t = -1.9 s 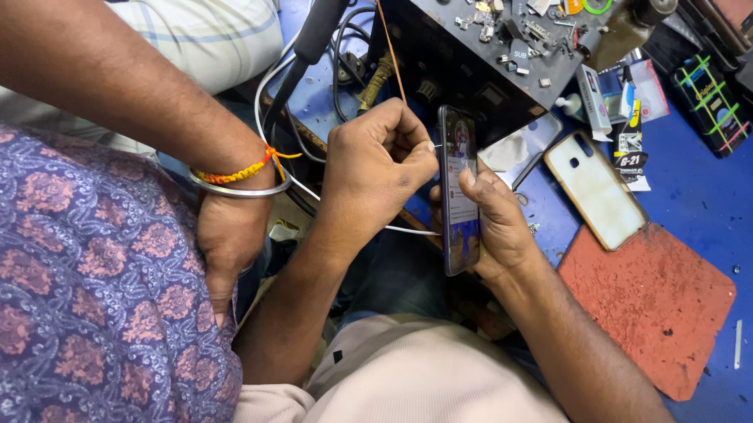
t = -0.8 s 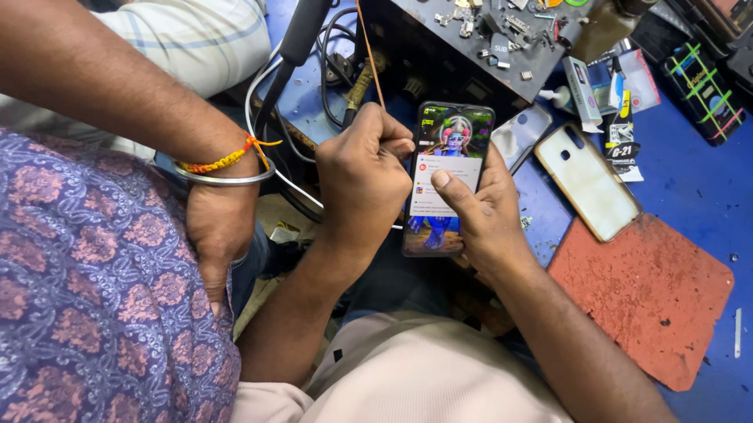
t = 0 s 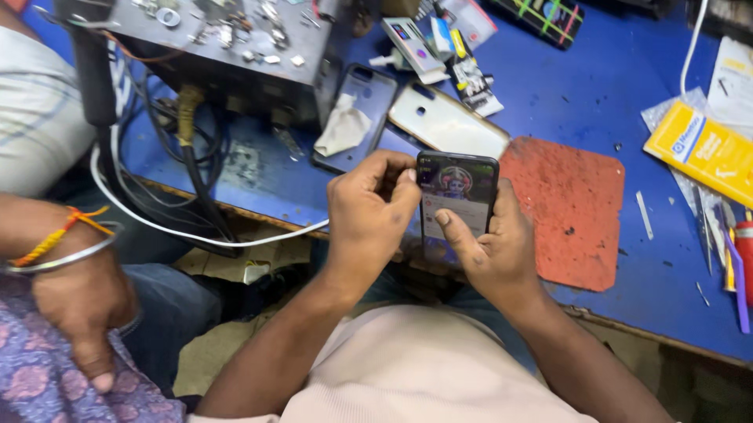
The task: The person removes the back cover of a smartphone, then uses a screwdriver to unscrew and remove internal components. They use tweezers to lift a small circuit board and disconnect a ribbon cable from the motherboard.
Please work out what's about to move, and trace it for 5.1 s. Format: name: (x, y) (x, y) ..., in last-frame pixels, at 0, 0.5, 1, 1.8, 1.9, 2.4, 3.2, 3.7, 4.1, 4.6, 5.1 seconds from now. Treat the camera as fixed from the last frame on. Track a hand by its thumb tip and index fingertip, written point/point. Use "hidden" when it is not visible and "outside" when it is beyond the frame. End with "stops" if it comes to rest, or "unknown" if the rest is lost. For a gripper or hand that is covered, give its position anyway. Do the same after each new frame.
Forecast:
black smartphone: (456, 209) (521, 204) (564, 190) (552, 196) (545, 188) (537, 180) (542, 182) (558, 175) (567, 179) (585, 180) (617, 194)
left hand: (411, 173)/(415, 167) (484, 162)/(490, 150) (460, 124)/(459, 119) (572, 188)/(539, 126) (553, 176)/(519, 121) (547, 167)/(511, 119) (557, 172)/(518, 121) (570, 199)/(548, 132) (581, 219)/(566, 146) (564, 211)/(615, 150) (570, 212)/(654, 152)
right hand: (443, 215)/(462, 184) (511, 196)/(516, 170) (561, 179)/(567, 158) (557, 233)/(594, 178) (577, 238)/(603, 185) (575, 247)/(614, 201) (578, 244)/(611, 193) (583, 187)/(629, 132) (592, 174)/(645, 126) (626, 182)/(674, 125) (648, 176)/(687, 98)

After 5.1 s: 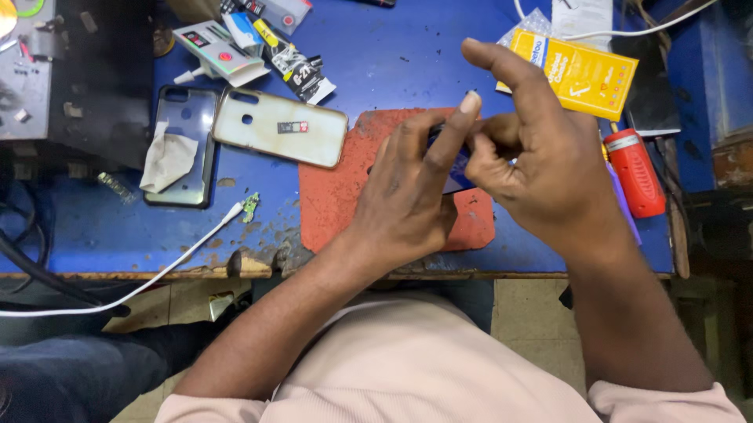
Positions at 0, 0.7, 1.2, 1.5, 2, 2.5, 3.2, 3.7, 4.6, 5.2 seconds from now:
black smartphone: (456, 162) (424, 142) (407, 153) (403, 153) (400, 155) (396, 150) (400, 163) (375, 174) (378, 207) (372, 198)
dark phone back cover: hidden hidden hidden hidden hidden hidden (400, 153) (412, 134) (466, 82) (454, 91)
gold precision screwdriver: (613, 173) (613, 173) (613, 173) (613, 173) (613, 173) (613, 173) (613, 173) (613, 173) (613, 173) (597, 147)
left hand: (437, 184)/(464, 114) (402, 113)/(364, 79) (407, 134)/(364, 101) (414, 139)/(371, 104) (413, 142)/(371, 108) (415, 159)/(372, 103) (401, 164)/(365, 98) (362, 143)/(347, 91) (402, 189)/(414, 160) (399, 241)/(413, 171)
right hand: (481, 133)/(478, 40) (505, 185)/(545, 150) (466, 193)/(485, 157) (453, 183)/(462, 144) (450, 180)/(463, 150) (424, 147)/(437, 113) (414, 152)/(420, 112) (446, 145)/(438, 119) (486, 100)/(494, 66) (602, 160)/(604, 153)

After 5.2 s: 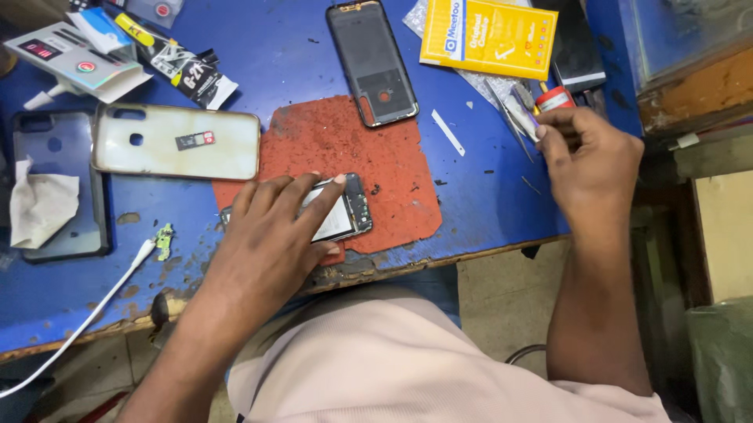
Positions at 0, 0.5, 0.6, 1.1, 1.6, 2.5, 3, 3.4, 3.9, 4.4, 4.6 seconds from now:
gold precision screwdriver: (539, 118) (551, 130) (546, 128) (582, 119) (388, 220) (337, 222) (344, 218) (343, 219) (353, 221) (373, 222) (377, 222)
left hand: (338, 255)/(339, 177) (325, 241)/(330, 177) (325, 239)/(315, 181) (307, 226)/(307, 201) (332, 249)/(332, 232) (322, 246)/(329, 219) (320, 236)/(320, 204) (336, 244)/(341, 215) (337, 240)/(342, 216) (356, 241)/(352, 216) (354, 242)/(351, 218)
right hand: (546, 124)/(547, 116) (548, 152)/(565, 133) (559, 156)/(571, 141) (580, 162)/(604, 143) (390, 227)/(397, 197) (368, 222)/(348, 216) (371, 208)/(350, 204) (371, 212)/(351, 206) (364, 228)/(351, 203) (388, 219)/(383, 196) (390, 215)/(384, 195)

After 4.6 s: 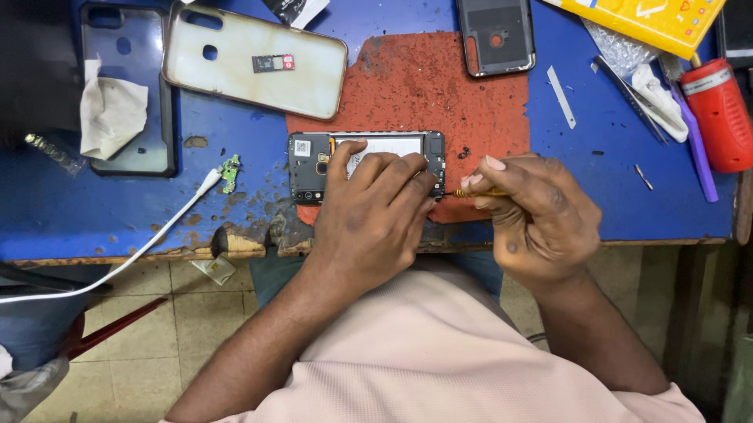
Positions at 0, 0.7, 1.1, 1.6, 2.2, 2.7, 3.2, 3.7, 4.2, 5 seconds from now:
gold precision screwdriver: (484, 193) (485, 194) (470, 200) (466, 193) (472, 192) (480, 191) (482, 176) (461, 177) (465, 177) (473, 183)
left hand: (427, 205)/(430, 178) (427, 204)/(431, 176) (426, 204)/(433, 175) (424, 202)/(432, 173) (426, 202)/(432, 172) (426, 202)/(432, 175) (429, 204)/(433, 165) (423, 202)/(430, 158) (423, 204)/(428, 158) (423, 199)/(426, 169)
right hand: (480, 184)/(490, 162) (481, 185)/(494, 166) (451, 213)/(462, 202) (476, 197)/(469, 185) (477, 181)/(474, 173) (476, 186)/(482, 168) (474, 171)/(484, 146) (455, 183)/(447, 171) (469, 165)/(457, 152) (472, 173)/(479, 150)

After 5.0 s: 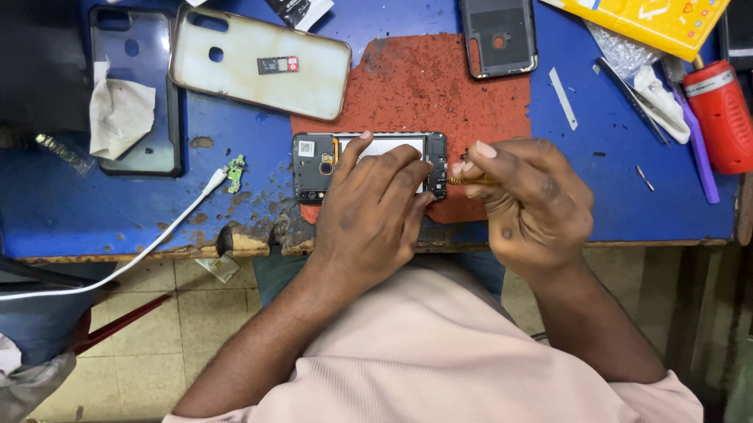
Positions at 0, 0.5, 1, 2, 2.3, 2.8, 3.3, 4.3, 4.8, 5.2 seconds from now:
gold precision screwdriver: (475, 180) (478, 164) (469, 171) (466, 169) (461, 167) (479, 165) (478, 168) (468, 167) (464, 166) (466, 154)
left hand: (426, 197)/(428, 166) (425, 193)/(428, 165) (423, 193)/(429, 163) (417, 187)/(435, 160) (436, 150)/(443, 139) (429, 160)/(435, 146) (427, 162)/(434, 150) (423, 159)/(427, 137) (422, 160)/(426, 138) (424, 160)/(432, 135)
right hand: (475, 171)/(481, 147) (468, 160)/(481, 128) (447, 171)/(468, 151) (478, 165)/(462, 158) (477, 176)/(465, 164) (487, 163)/(475, 148) (475, 163)/(480, 138) (461, 159)/(452, 153) (444, 185)/(443, 173) (470, 159)/(454, 141)

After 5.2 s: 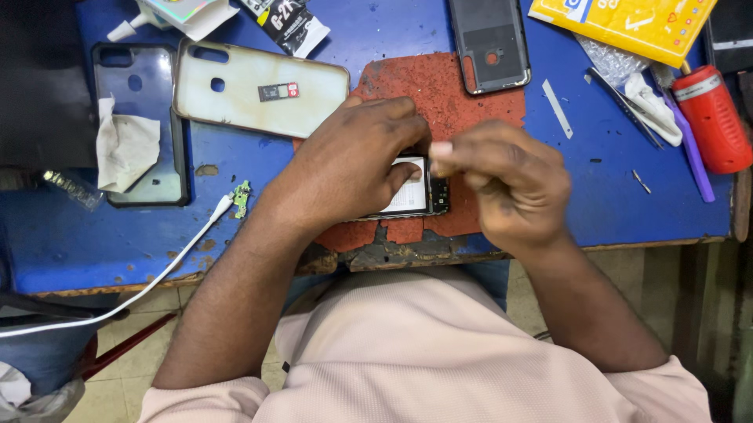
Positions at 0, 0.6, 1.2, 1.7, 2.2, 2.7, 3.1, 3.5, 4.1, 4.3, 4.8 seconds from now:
gold precision screwdriver: (453, 167) (455, 175) (457, 170) (487, 148) (472, 145) (477, 129) (476, 129) (466, 134) (467, 139) (472, 132) (479, 134)
left hand: (414, 173)/(420, 149) (416, 172)/(420, 145) (418, 172)/(422, 145) (426, 181)/(431, 153) (423, 172)/(422, 150) (423, 172)/(422, 148) (423, 173)/(422, 149) (422, 173)/(424, 149) (421, 151)/(417, 133) (410, 95)/(410, 84) (407, 171)/(409, 148)
right hand: (458, 171)/(440, 156) (461, 163)/(447, 150) (459, 164)/(456, 143) (477, 147)/(492, 113) (474, 141)/(464, 122) (478, 124)/(469, 104) (476, 123)/(466, 103) (468, 126)/(461, 103) (459, 135)/(462, 99) (456, 133)/(464, 93) (468, 128)/(481, 94)

